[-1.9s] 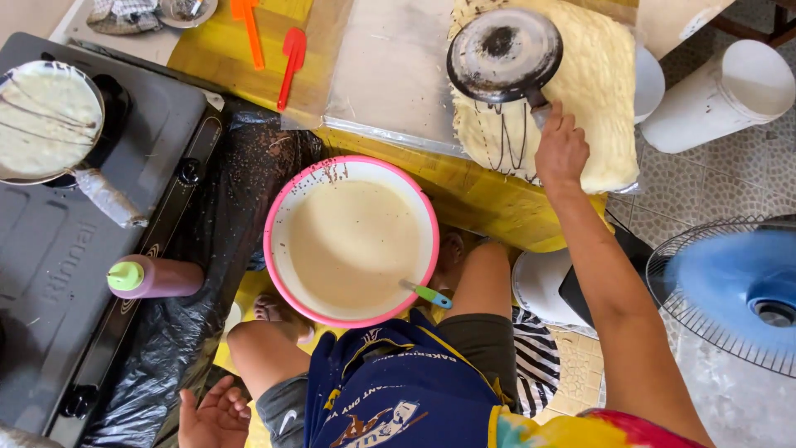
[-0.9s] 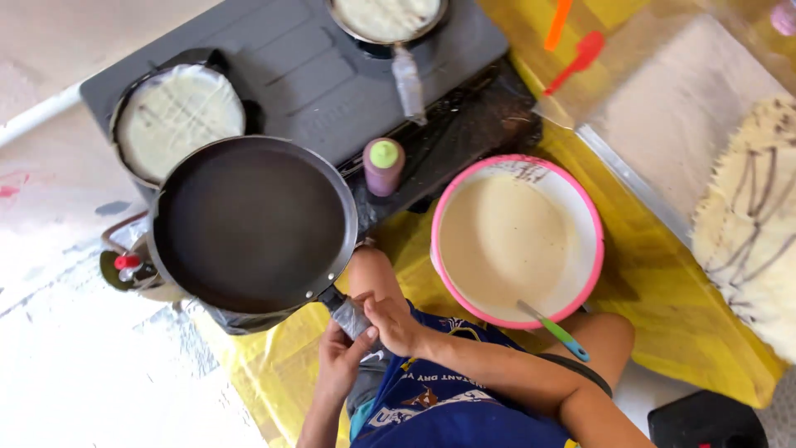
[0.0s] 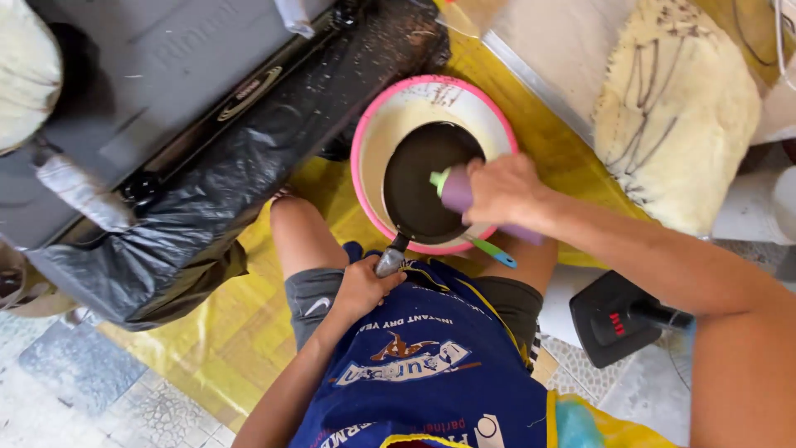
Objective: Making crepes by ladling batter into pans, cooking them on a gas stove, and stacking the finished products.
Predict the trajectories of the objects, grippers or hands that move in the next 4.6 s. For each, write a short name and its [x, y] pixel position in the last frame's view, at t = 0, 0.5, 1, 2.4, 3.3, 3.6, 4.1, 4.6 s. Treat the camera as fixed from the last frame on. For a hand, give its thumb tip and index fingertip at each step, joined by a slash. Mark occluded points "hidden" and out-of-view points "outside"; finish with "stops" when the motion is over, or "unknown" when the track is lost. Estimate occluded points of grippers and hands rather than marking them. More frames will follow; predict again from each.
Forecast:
black frying pan with wrapped handle: [430, 182] [458, 170] [109, 139] [422, 152] [405, 107] [449, 120] [472, 168] [491, 159]
purple squeeze bottle with green cap: [479, 199] [538, 240] [313, 100] [266, 101] stops
ladle with green handle: [489, 249] [489, 249] hidden [508, 191] [505, 139] [488, 165] [503, 164] [546, 140]
left hand: [404, 276]/[387, 280] [422, 268]/[410, 271] [260, 287]/[249, 295] [382, 217]/[362, 229] [398, 220]/[394, 228] [410, 204]/[406, 222] [412, 230]/[398, 241] [440, 259]/[434, 263]
right hand: [463, 218]/[480, 182] [509, 245]/[535, 214] [304, 134]/[323, 78] [559, 238]/[555, 215] [571, 200]/[552, 174] [546, 221]/[536, 198] [533, 224]/[533, 196] [572, 218]/[573, 187]

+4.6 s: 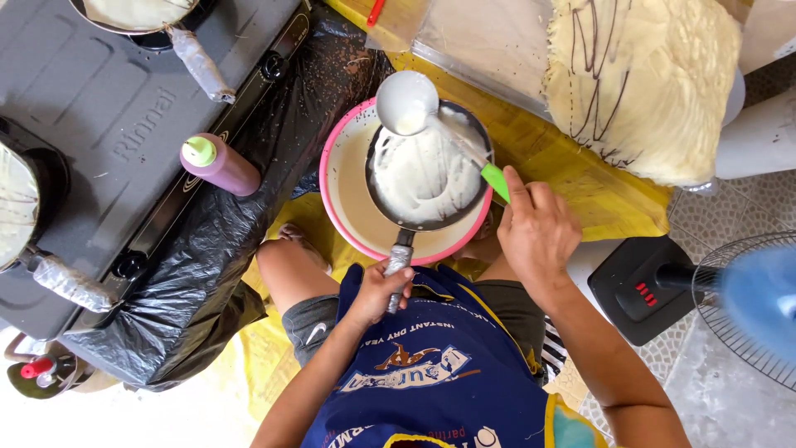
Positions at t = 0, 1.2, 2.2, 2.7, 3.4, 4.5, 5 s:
black frying pan with wrapped handle: [428, 165] [405, 179] [369, 188] outside outside stops
black frying pan with wrapped handle: [134, 10] [134, 10] outside outside [635, 20] outside outside
ladle with green handle: [458, 139] [449, 237] [460, 246] [465, 251] stops
thin crepe with chocolate stripes: [134, 10] [134, 10] [134, 10] outside [623, 31] [666, 30] [666, 30]
left hand: [412, 270]/[410, 275] [334, 245]/[330, 250] [374, 251]/[372, 261] [220, 56]/[234, 76] [250, 108]/[311, 129] [423, 248]/[425, 257] [480, 163]/[453, 141]
right hand: [519, 204]/[507, 174] [474, 261]/[465, 247] [196, 46]/[220, 73] outside/[344, 11] [588, 182]/[584, 179] [698, 55]/[674, 17] [502, 117]/[498, 135]

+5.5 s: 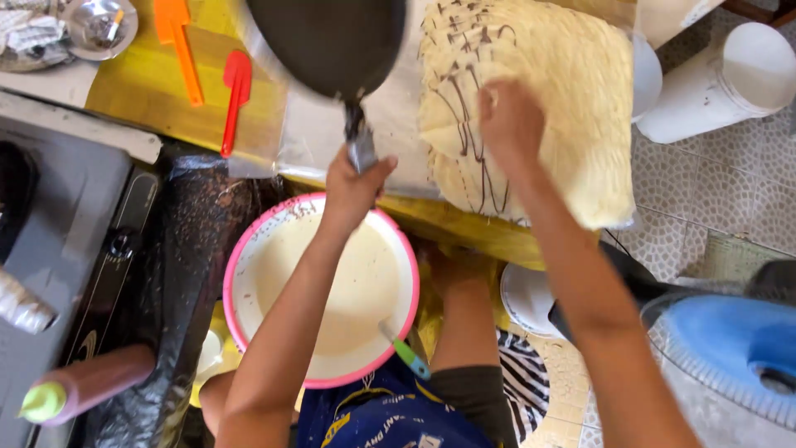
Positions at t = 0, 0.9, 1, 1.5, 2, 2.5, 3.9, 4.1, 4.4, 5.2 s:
black frying pan with wrapped handle: [323, 35] outside outside outside [266, 24] [243, 32] [503, 13] [486, 8] outside outside
purple squeeze bottle with green cap: [90, 383] [90, 383] [90, 383] [90, 383] [90, 383] [90, 383] [90, 383] [90, 383] [95, 381] [114, 372]
plastic-covered tray stacked with crepes: [458, 100] [458, 100] [458, 100] [458, 100] [451, 106] [463, 110] [478, 109] stops
thin crepe with chocolate stripes: [470, 124] [476, 106] [483, 114] [477, 112] [477, 112] [477, 112] [504, 125] [512, 123] [504, 109] [504, 109]
left hand: [395, 158]/[379, 163] [449, 93]/[445, 70] [458, 84]/[455, 61] [444, 79]/[437, 56] [324, 151]/[306, 131] [327, 173]/[315, 163] [477, 105]/[478, 83] [488, 87]/[488, 63] [488, 70]/[479, 45] outside
right hand: [478, 101]/[482, 101] [499, 98]/[498, 81] [510, 99]/[510, 78] [584, 96]/[590, 84] [634, 230]/[608, 239] [661, 213]/[623, 223] [532, 95]/[531, 83] [552, 85]/[552, 75] [554, 63]/[568, 37] [283, 330]/[255, 289]

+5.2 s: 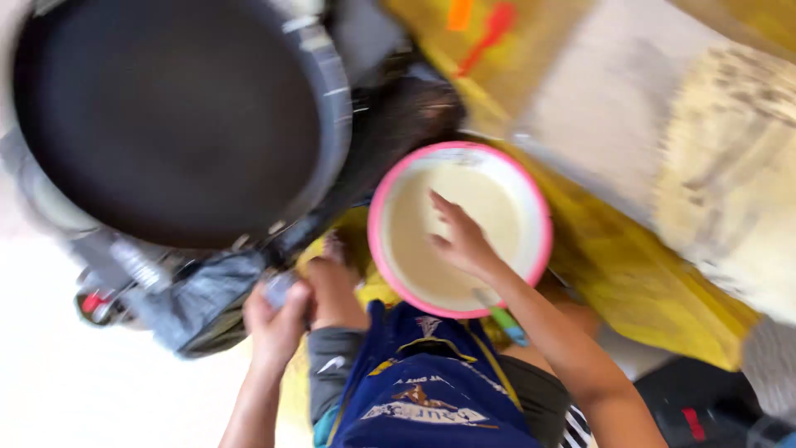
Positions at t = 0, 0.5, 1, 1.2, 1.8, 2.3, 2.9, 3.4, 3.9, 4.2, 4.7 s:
black frying pan with wrapped handle: [180, 112] [184, 258] [432, 249] [435, 245] [155, 231] [367, 221] [426, 218] [425, 210] [416, 197] [430, 173] [465, 249]
purple squeeze bottle with green cap: [336, 188] [279, 206] [437, 281] [466, 257] [314, 190] [280, 188] stops
ladle with green handle: [501, 317] [501, 317] [501, 317] [501, 317] [501, 317] [512, 300] [529, 273] [486, 252] [481, 222] [471, 251] [496, 250]
left hand: [309, 288]/[308, 300] [255, 363]/[257, 383] [405, 333]/[401, 344] [408, 334]/[402, 347] [258, 347]/[262, 360] [353, 338]/[348, 346] [379, 283]/[354, 287] [391, 268]/[387, 288] [394, 285]/[404, 301] [415, 269]/[422, 287] [423, 299]/[411, 313]
right hand: [428, 239]/[431, 192] [288, 211]/[315, 166] [468, 304]/[469, 253] [484, 294]/[500, 249] [317, 211]/[334, 159] [456, 289]/[467, 266] [585, 310]/[585, 299] [552, 318]/[547, 283] [551, 291]/[540, 258] [549, 324]/[534, 292] [534, 308]/[540, 279]

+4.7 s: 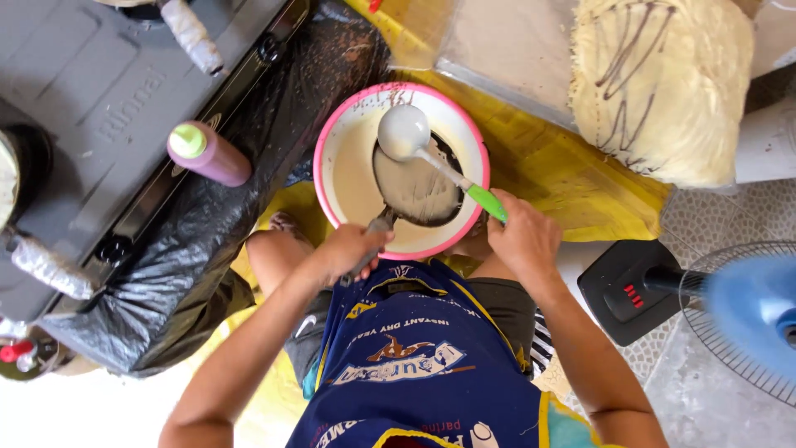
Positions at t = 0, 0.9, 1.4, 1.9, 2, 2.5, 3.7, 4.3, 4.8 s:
black frying pan with wrapped handle: [418, 178] [391, 157] [401, 178] [379, 170] [362, 176] [121, 65] hidden hidden outside
black frying pan with wrapped handle: [7, 180] [7, 180] [7, 180] [7, 180] [7, 180] outside [664, 50] [667, 21] [126, 152]
purple squeeze bottle with green cap: [209, 154] [209, 154] [209, 154] [209, 154] [209, 154] [209, 154] [209, 154] [209, 154] [263, 174]
ladle with green handle: [448, 172] [459, 215] [445, 235] [468, 249] stops
thin crepe with chocolate stripes: [6, 180] [6, 180] [6, 180] [6, 180] [6, 180] outside hidden [630, 69] [630, 69]
left hand: [389, 235]/[380, 253] [342, 243]/[318, 248] [337, 246]/[326, 252] [330, 243]/[328, 244] [307, 233]/[303, 236] [204, 217]/[219, 229] [199, 297]/[250, 304] [274, 265]/[283, 256] [338, 268]/[325, 250]
right hand: [492, 218]/[492, 191] [496, 246]/[494, 229] [465, 256]/[454, 240] [298, 273]/[283, 256] [169, 263]/[180, 258] outside [636, 160]/[668, 130] [676, 127]/[726, 78] [314, 229]/[316, 265]

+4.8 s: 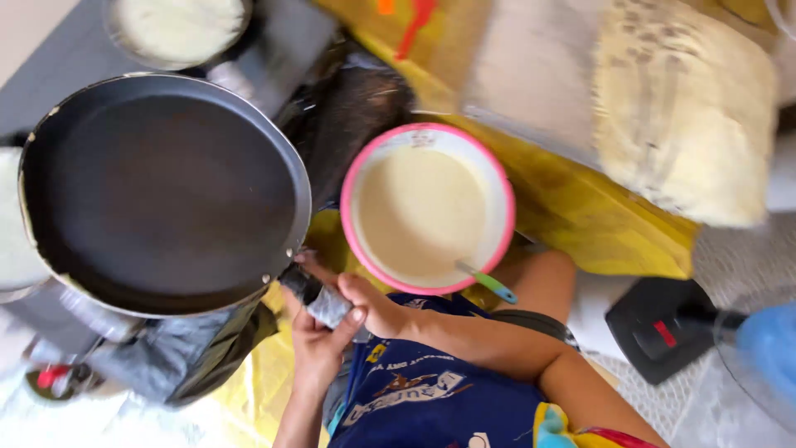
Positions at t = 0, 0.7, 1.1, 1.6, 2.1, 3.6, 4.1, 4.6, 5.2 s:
black frying pan with wrapped handle: [164, 195] [289, 235] [434, 224] [391, 211] [36, 366] [375, 186] [378, 170] [426, 207] [434, 209]
purple squeeze bottle with green cap: [293, 219] [372, 249] [488, 273] [482, 244] [240, 196] [240, 206] stops
ladle with green handle: [486, 281] [486, 281] [486, 281] [486, 281] [486, 281] [461, 211] [454, 206] [464, 209] [485, 216]
left hand: [362, 313]/[349, 294] [317, 346]/[322, 374] [412, 324]/[409, 339] [368, 326]/[372, 342] [208, 431]/[221, 430] [358, 264]/[360, 285] [381, 280]/[393, 291] [398, 266]/[398, 289] [408, 301]/[403, 317]
right hand: [340, 277]/[340, 310] [345, 279]/[353, 220] [467, 288]/[470, 245] [439, 253]/[464, 203] [234, 230]/[250, 168] [524, 266]/[520, 240] [525, 266]/[520, 240] [518, 272]/[520, 243] [538, 280]/[540, 253]

